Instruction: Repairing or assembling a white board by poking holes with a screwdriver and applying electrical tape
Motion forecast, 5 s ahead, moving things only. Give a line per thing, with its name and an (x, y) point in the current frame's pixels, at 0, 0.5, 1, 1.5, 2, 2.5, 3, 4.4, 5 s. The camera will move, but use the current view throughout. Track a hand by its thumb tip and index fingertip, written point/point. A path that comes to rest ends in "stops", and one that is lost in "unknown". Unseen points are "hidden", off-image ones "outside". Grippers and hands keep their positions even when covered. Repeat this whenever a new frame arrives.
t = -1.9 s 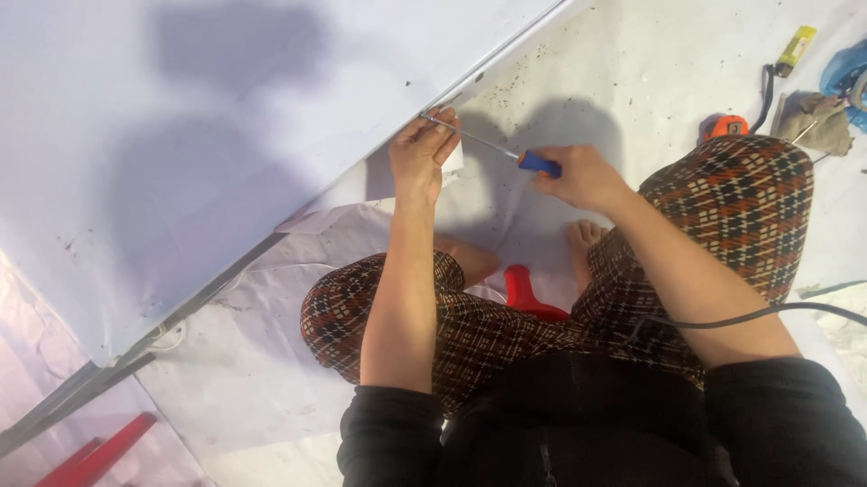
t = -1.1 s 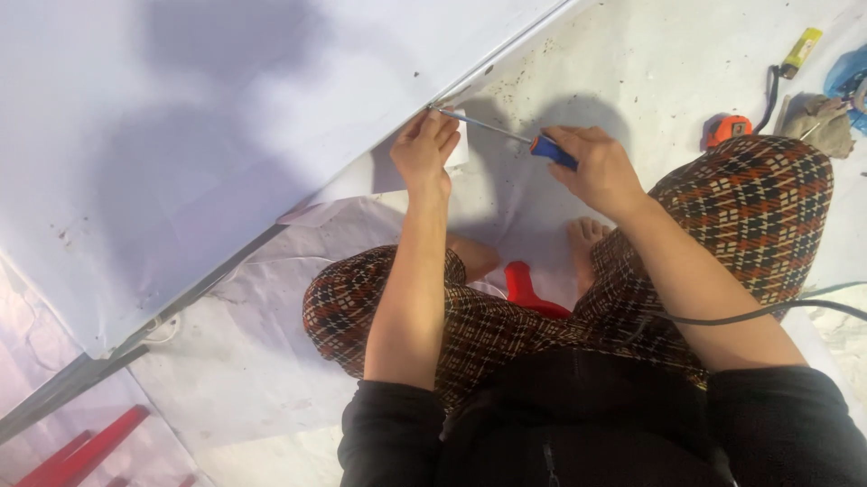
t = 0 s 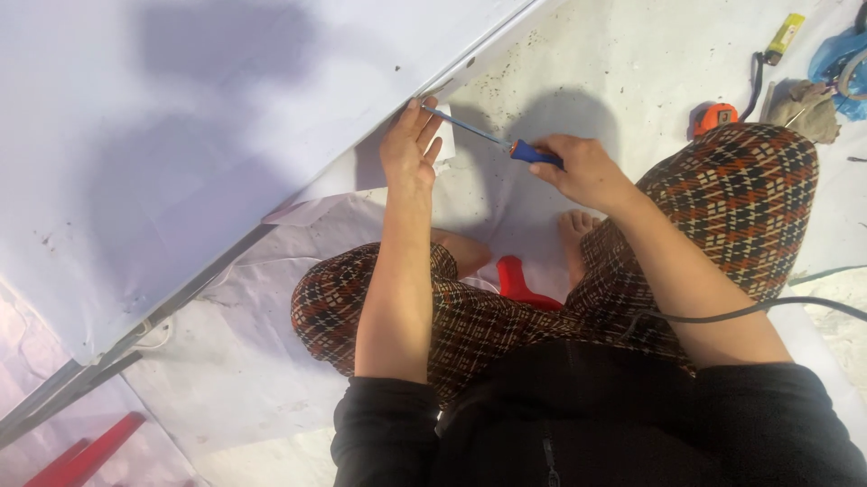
blue and orange screwdriver: (518, 149) (519, 155) (492, 185) (495, 174) (502, 172) (492, 167) (523, 176) (501, 171) (502, 167)
left hand: (413, 102)/(416, 102) (405, 105)/(413, 102) (408, 101)/(417, 100) (408, 101)/(412, 101) (408, 99)/(412, 100) (410, 91)/(418, 95) (432, 122)/(439, 122) (408, 106)/(407, 106) (409, 113)/(400, 117)
right hand: (530, 169)/(537, 147) (526, 176)/(529, 152) (509, 216)/(503, 176) (500, 208)/(499, 168) (505, 192)/(508, 161) (510, 187)/(500, 163) (532, 204)/(529, 168) (507, 195)/(505, 162) (507, 191)/(505, 159)

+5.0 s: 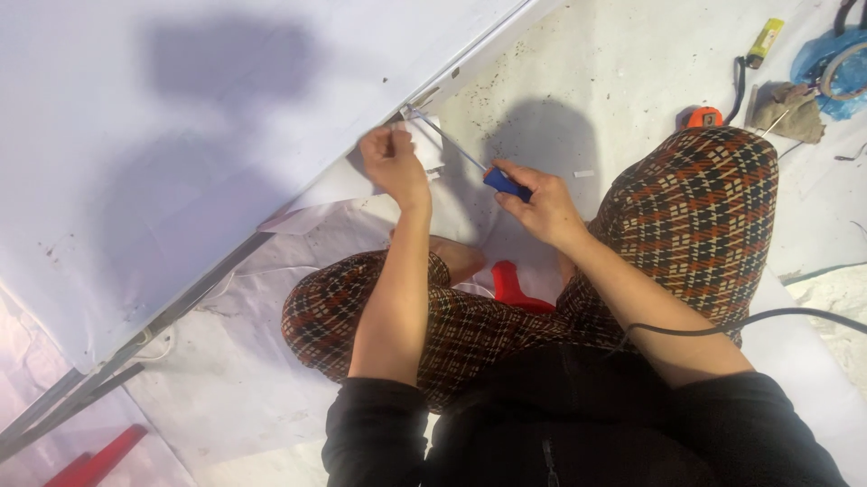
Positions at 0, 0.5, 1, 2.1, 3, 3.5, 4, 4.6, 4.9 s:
blue and orange screwdriver: (492, 176) (496, 179) (526, 159) (531, 129) (541, 129) (564, 108) (567, 104) (569, 96) (574, 94)
left hand: (401, 125)/(392, 129) (404, 113)/(394, 105) (446, 101)/(445, 60) (476, 53)/(471, 6) (476, 49)/outside (485, 38)/outside (490, 37)/outside (506, 21)/outside (505, 21)/outside
right hand: (498, 200)/(495, 168) (504, 203)/(499, 162) (530, 186)/(531, 147) (539, 151)/(535, 125) (546, 150)/(542, 124) (566, 126)/(561, 104) (569, 124)/(563, 101) (569, 117)/(569, 93) (574, 114)/(571, 94)

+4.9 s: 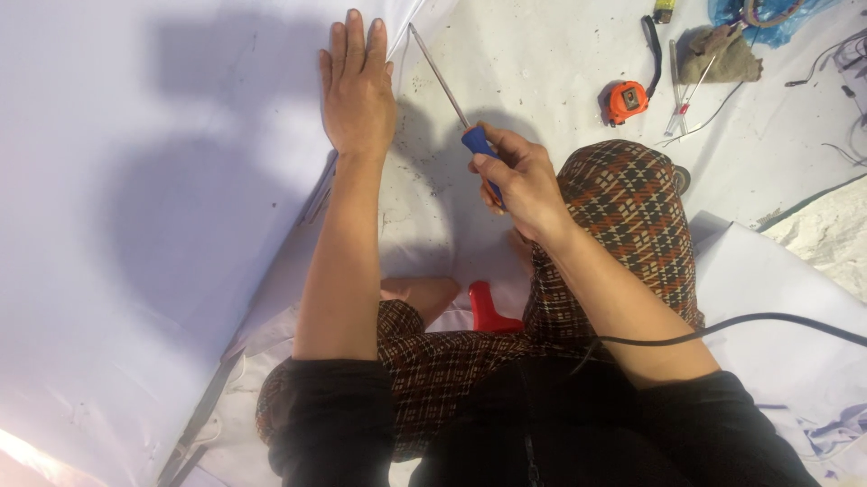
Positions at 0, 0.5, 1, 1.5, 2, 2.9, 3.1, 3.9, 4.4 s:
blue and orange screwdriver: (471, 135) (462, 156) (448, 176) (433, 204) (429, 218) (395, 254) (395, 251) (388, 262) (390, 262)
left hand: (385, 65)/(379, 23) (385, 64)/(378, 23) (367, 81)/(365, 42) (348, 116)/(345, 82) (333, 148)/(329, 123) (300, 184)/(294, 154) (291, 194)/(286, 169) (284, 210)/(266, 181) (285, 211)/(260, 179)
right hand: (477, 159)/(471, 132) (465, 182)/(462, 150) (455, 204)/(450, 170) (442, 231)/(437, 194) (437, 245)/(432, 208) (410, 276)/(403, 243) (409, 273)/(401, 241) (404, 282)/(392, 253) (404, 278)/(391, 249)

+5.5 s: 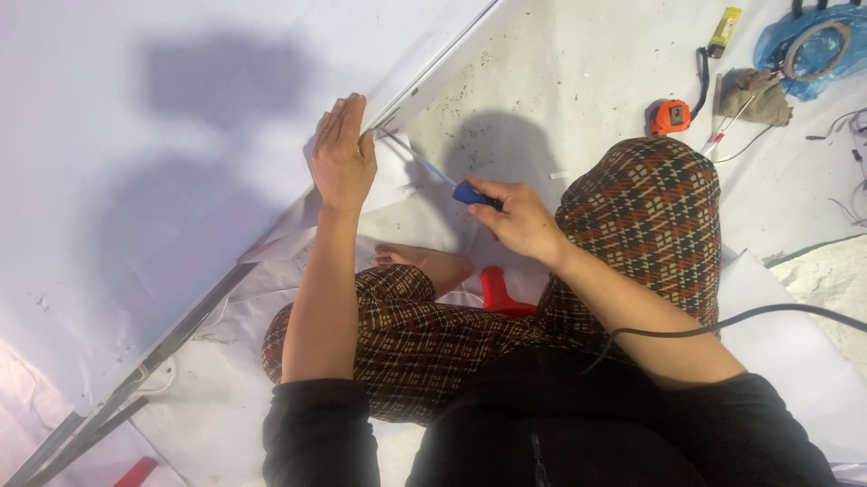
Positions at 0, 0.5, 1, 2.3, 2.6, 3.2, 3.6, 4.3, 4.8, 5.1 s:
blue and orange screwdriver: (461, 191) (463, 191) (469, 187) (687, 237) (648, 218) (599, 201) stops
black electrical tape roll: (712, 214) (712, 214) (712, 214) (712, 214) (712, 214) (712, 214) (696, 224) (629, 139) (612, 120) (612, 120)
orange tape measure: (671, 116) (671, 116) (671, 116) (671, 116) (671, 116) (671, 116) (671, 116) (671, 116) (657, 155) (643, 141)
left hand: (366, 132)/(361, 97) (390, 124)/(367, 113) (383, 118)/(370, 118) (416, 201)/(417, 215) (453, 289)/(446, 262) (445, 296)/(420, 271) (444, 287)/(422, 265) (438, 294)/(425, 290) (431, 296)/(425, 276) (430, 282)/(417, 280)
right hand: (470, 209)/(463, 181) (477, 213)/(468, 182) (481, 211)/(473, 178) (676, 246)/(695, 234) (649, 232)/(662, 215) (687, 184)/(696, 168) (710, 212)/(715, 203) (619, 149)/(650, 116) (629, 166)/(653, 147) (697, 177)/(708, 167)

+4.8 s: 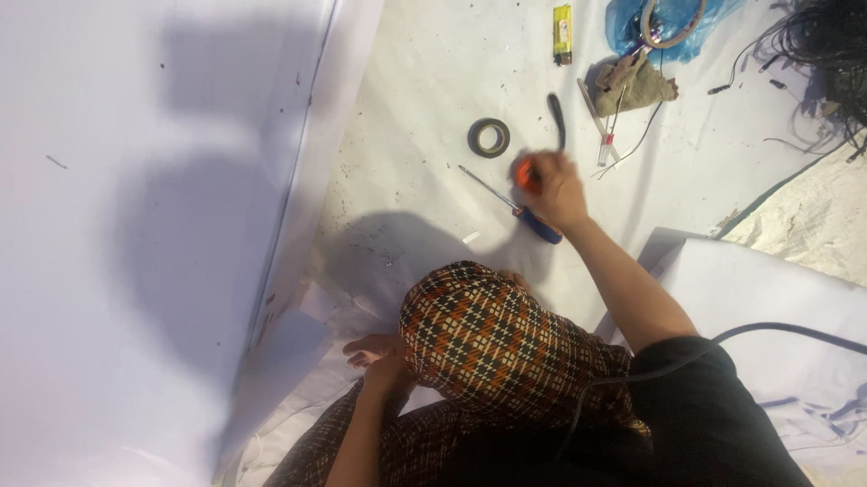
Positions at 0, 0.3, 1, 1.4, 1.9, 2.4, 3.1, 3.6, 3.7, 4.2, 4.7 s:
black electrical tape roll: (489, 137) (489, 137) (489, 137) (489, 137) (489, 137) (491, 134) (362, 326) (351, 371) (350, 372) (365, 358) (372, 354)
orange tape measure: (528, 173) (501, 172) stops
yellow lighter: (562, 34) (562, 34) (561, 11) (545, 19) stops
small red and clear screwdriver: (610, 137) (610, 137) (610, 137) (610, 137) (580, 112) (539, 125) (458, 242) stops
left hand: (409, 376)/(399, 353) (407, 355)/(399, 352) (424, 363)/(412, 346) (397, 352)/(376, 355) (414, 370)/(380, 358) (413, 369)/(401, 361) (357, 417)/(277, 401) (364, 414)/(310, 386) (365, 410)/(309, 386) (376, 388)/(328, 368) (383, 382)/(340, 359)
right hand: (518, 181)/(531, 151) (598, 147)/(603, 133) (549, 72)/(555, 66) (784, 131)/(804, 118) (576, 124)/(580, 115) (499, 153)/(496, 139) (361, 345)/(361, 343) (353, 406)/(337, 388) (357, 409)/(335, 399) (365, 385)/(356, 380) (362, 377)/(365, 372)

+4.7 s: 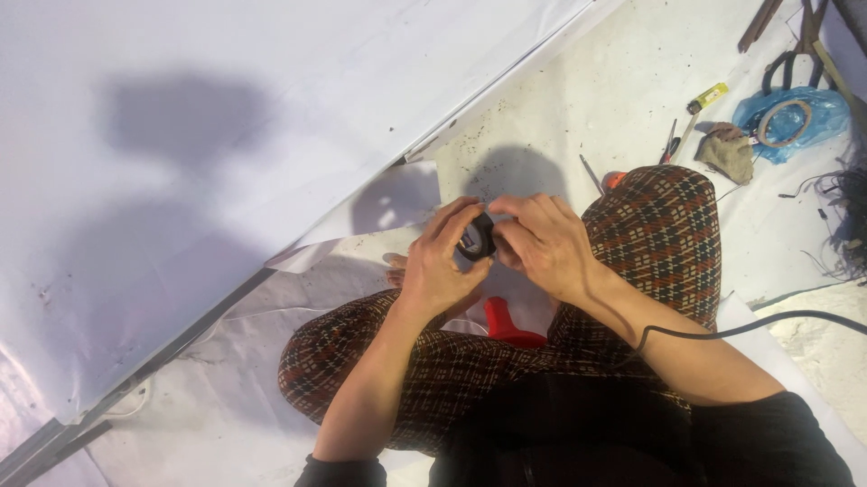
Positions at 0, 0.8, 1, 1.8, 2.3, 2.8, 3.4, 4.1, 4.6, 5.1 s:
black electrical tape roll: (475, 235) (478, 236) (476, 235) (479, 235) (477, 226) (494, 244) (491, 237) (482, 225) stops
left hand: (487, 256)/(483, 205) (484, 255)/(484, 205) (484, 255)/(482, 203) (487, 258)/(484, 205) (489, 253)/(480, 196) (496, 266)/(498, 215) (497, 257)/(500, 212) (490, 246)/(489, 196) stops
right hand: (496, 228)/(498, 228) (495, 232)/(505, 230) (497, 226)/(501, 217) (495, 227)/(504, 228) (497, 237)/(495, 209) (502, 215)/(512, 207) (491, 250)/(492, 256) (495, 240)/(502, 204) (506, 229)/(502, 220) (498, 222)/(502, 222)

